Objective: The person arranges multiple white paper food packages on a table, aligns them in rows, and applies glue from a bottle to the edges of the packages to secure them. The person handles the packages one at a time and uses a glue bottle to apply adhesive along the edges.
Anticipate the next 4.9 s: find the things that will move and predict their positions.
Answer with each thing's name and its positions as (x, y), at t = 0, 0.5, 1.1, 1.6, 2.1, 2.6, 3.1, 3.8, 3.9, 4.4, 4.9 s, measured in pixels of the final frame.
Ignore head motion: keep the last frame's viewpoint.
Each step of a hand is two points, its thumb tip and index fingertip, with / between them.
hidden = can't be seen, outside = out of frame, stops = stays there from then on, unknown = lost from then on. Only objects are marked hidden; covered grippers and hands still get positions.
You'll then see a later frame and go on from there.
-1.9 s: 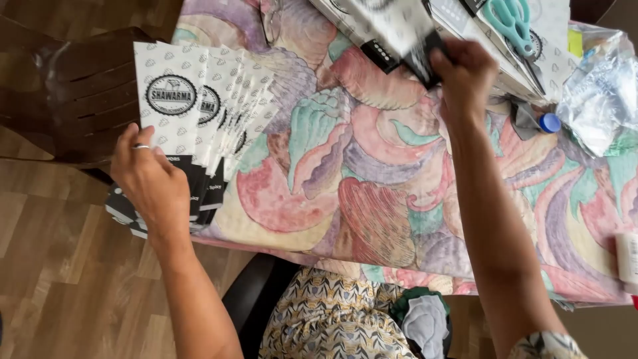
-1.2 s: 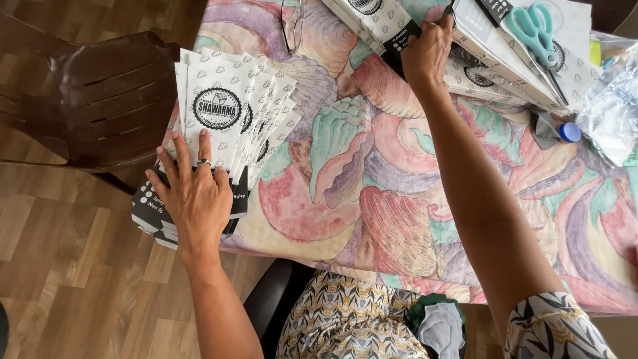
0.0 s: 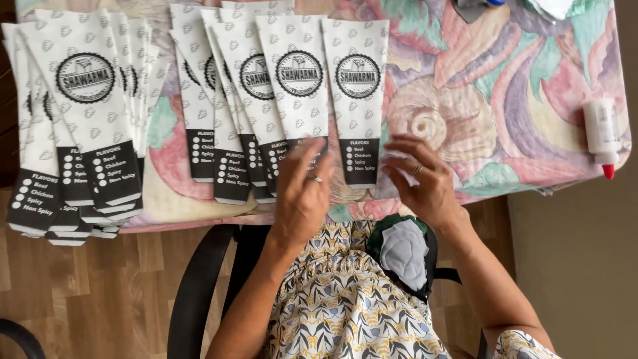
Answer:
white and black shawarma package: (357, 100) (371, 104) (376, 105) (377, 105) (380, 105) (456, 102) (548, 96) (557, 103) stops
white and black shawarma package: (301, 98) (301, 98) (301, 98) (301, 98) (301, 98) (305, 103) (409, 101) (417, 106) stops
left hand: (331, 168)/(335, 153) (369, 206)/(365, 194) (371, 191)/(367, 190) (366, 187)/(367, 186) (364, 189)/(369, 187) (322, 178)/(340, 150) (420, 173)/(429, 150) (413, 197)/(412, 192) (414, 194)/(412, 191) (409, 184)/(410, 185) (407, 187)/(408, 186)
right hand: (379, 164)/(379, 160) (383, 194)/(382, 186) (388, 184)/(393, 187) (397, 184)/(395, 183) (397, 183)/(391, 180) (444, 178)/(440, 163) (548, 160)/(539, 145) (436, 189)/(438, 187) (433, 188)/(436, 188) (432, 184)/(438, 184) (429, 182)/(437, 180)

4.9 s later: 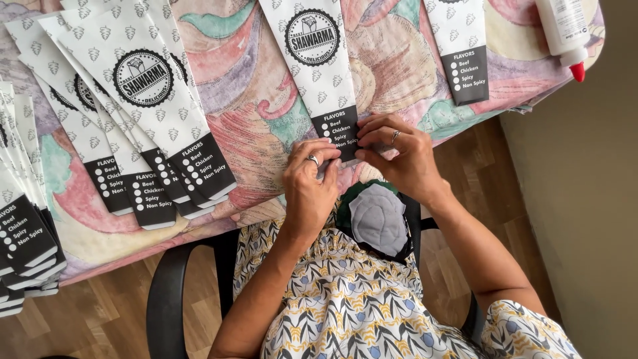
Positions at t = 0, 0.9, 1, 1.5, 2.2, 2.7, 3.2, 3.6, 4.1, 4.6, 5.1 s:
white and black shawarma package: (459, 22) (493, 18) (499, 14) (501, 18) (499, 14) (491, 3) (495, 10) stops
white and black shawarma package: (319, 64) (427, 27) (436, 25) (439, 25) (445, 18) (446, 15) (450, 20) stops
white and black shawarma package: (158, 104) (158, 104) (158, 104) (158, 104) (158, 104) (158, 104) (230, 84) (291, 66) (310, 59) (307, 65) (309, 68)
white and black shawarma package: hidden hidden hidden hidden hidden hidden hidden (244, 83) (227, 90) stops
white and black shawarma package: hidden hidden hidden hidden hidden hidden hidden (210, 92) (198, 112) stops
left hand: (337, 160)/(337, 159) (435, 124)/(445, 99) (445, 117)/(457, 92) (456, 116)/(464, 86) (458, 113)/(469, 87) (443, 115)/(459, 86) (256, 175)/(246, 129) (281, 153)/(250, 122) (341, 171)/(334, 157) (335, 161)/(332, 160) (329, 156)/(328, 156)
right hand: (354, 150)/(361, 146) (491, 94)/(493, 81) (503, 91)/(502, 78) (513, 93)/(511, 81) (506, 93)/(511, 81) (513, 93)/(515, 82) (370, 123)/(364, 110) (319, 168)/(315, 153) (340, 165)/(341, 154) (345, 156)/(349, 157) (351, 150)/(352, 150)

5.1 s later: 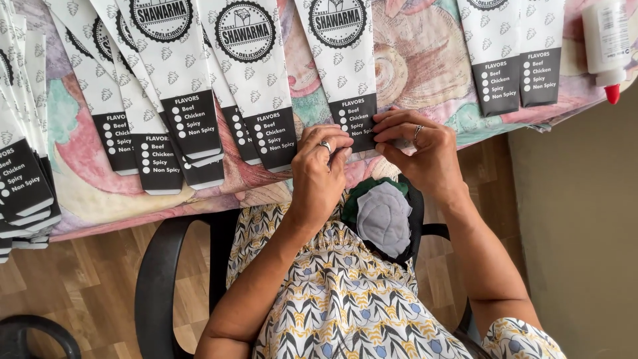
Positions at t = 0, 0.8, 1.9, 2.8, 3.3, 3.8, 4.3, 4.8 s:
white and black shawarma package: (343, 52) (354, 48) (442, 31) (451, 32) stops
white and black shawarma package: (253, 62) (253, 62) (253, 62) (253, 62) (255, 62) (292, 65) (351, 41) (347, 47)
white and black shawarma package: (221, 80) (221, 80) (221, 80) (221, 80) (221, 80) (239, 73) (251, 53) (252, 50)
left hand: (350, 146)/(349, 147) (349, 150)/(350, 144) (447, 131)/(458, 103) (313, 141)/(323, 117) (260, 154)/(260, 126) (275, 156)/(279, 126) (275, 136)/(284, 100) (359, 166)/(358, 153)
right hand: (375, 143)/(378, 143) (381, 138)/(380, 138) (502, 111)/(505, 103) (477, 119)/(482, 109) (298, 179)/(288, 164) (348, 164)/(346, 144) (365, 160)/(369, 139) (369, 154)/(371, 146)

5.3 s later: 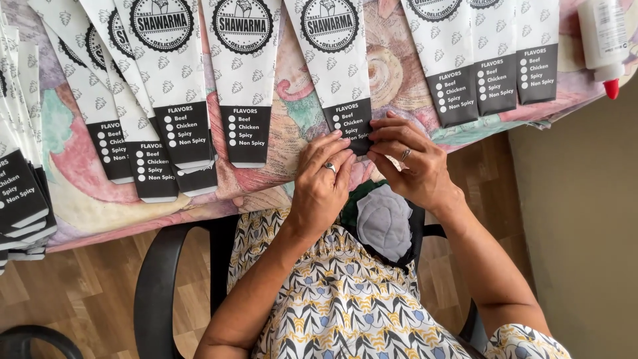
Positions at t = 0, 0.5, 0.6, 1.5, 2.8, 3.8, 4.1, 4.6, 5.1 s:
white and black shawarma package: (337, 52) (336, 54) (335, 53) (391, 34) (400, 41) stops
white and black shawarma package: (244, 55) (244, 55) (244, 55) (244, 55) (291, 53) (294, 62) (293, 61) (294, 62) (334, 48)
left hand: (354, 156)/(351, 154) (344, 152)/(346, 150) (345, 153)/(346, 151) (397, 136)/(405, 112) (316, 146)/(312, 129) (316, 165)/(314, 165) (308, 161)/(310, 159) (304, 162)/(310, 158) (345, 152)/(353, 135)
right hand: (366, 151)/(371, 152) (373, 146)/(376, 146) (376, 144)/(376, 145) (453, 123)/(455, 109) (373, 148)/(371, 138) (326, 158)/(331, 161) (334, 154)/(336, 158) (333, 153)/(334, 153) (413, 127)/(413, 111)

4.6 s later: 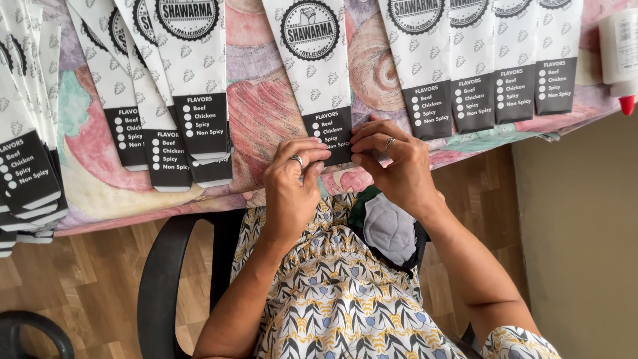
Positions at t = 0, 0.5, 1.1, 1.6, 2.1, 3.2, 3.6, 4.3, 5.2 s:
white and black shawarma package: (317, 60) (357, 48) (378, 44) (375, 52) stops
white and black shawarma package: (193, 47) (193, 47) (193, 47) (252, 50) (293, 53) (290, 68) (291, 68) (293, 65) (330, 54)
left hand: (321, 160)/(328, 156) (361, 152)/(370, 136) (373, 151)/(389, 131) (286, 156)/(303, 109) (311, 168)/(311, 150) (314, 168)/(313, 165) (316, 163)/(311, 156) (306, 168)/(309, 156) (340, 157)/(348, 141)
right hand: (351, 152)/(352, 152) (432, 131)/(433, 115) (427, 136)/(435, 116) (408, 138)/(407, 124) (313, 170)/(311, 151) (324, 161)/(327, 162) (325, 155)/(329, 156) (336, 158)/(330, 156) (389, 146)/(391, 130)

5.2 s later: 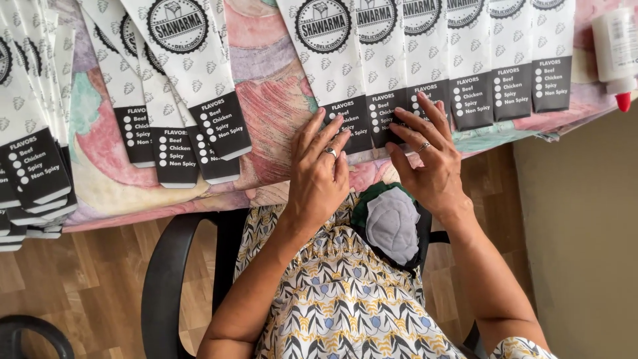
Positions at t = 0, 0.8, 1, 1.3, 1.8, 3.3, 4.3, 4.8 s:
white and black shawarma package: (193, 52) (280, 62) (279, 63) (277, 63) (273, 65) (272, 67) (270, 68) (267, 69)
white and black shawarma package: hidden (200, 75) (200, 75) (200, 75) (200, 75) (199, 75) (233, 73) (228, 75)
white and black shawarma package: (161, 96) (161, 96) (161, 96) (161, 96) (161, 96) (161, 96) (161, 81) (146, 93)
left hand: (341, 154)/(348, 138) (299, 163)/(310, 141) (308, 162)/(317, 142) (309, 165)/(310, 153) (305, 173)/(301, 165) (213, 162)/(226, 141) (228, 153)/(222, 129) (268, 180)/(259, 164)
right hand: (389, 142)/(390, 126) (350, 152)/(347, 135) (349, 152)/(346, 136) (348, 151)/(344, 136) (309, 168)/(311, 163) (318, 157)/(305, 155) (282, 169)/(269, 157) (265, 177)/(261, 162)

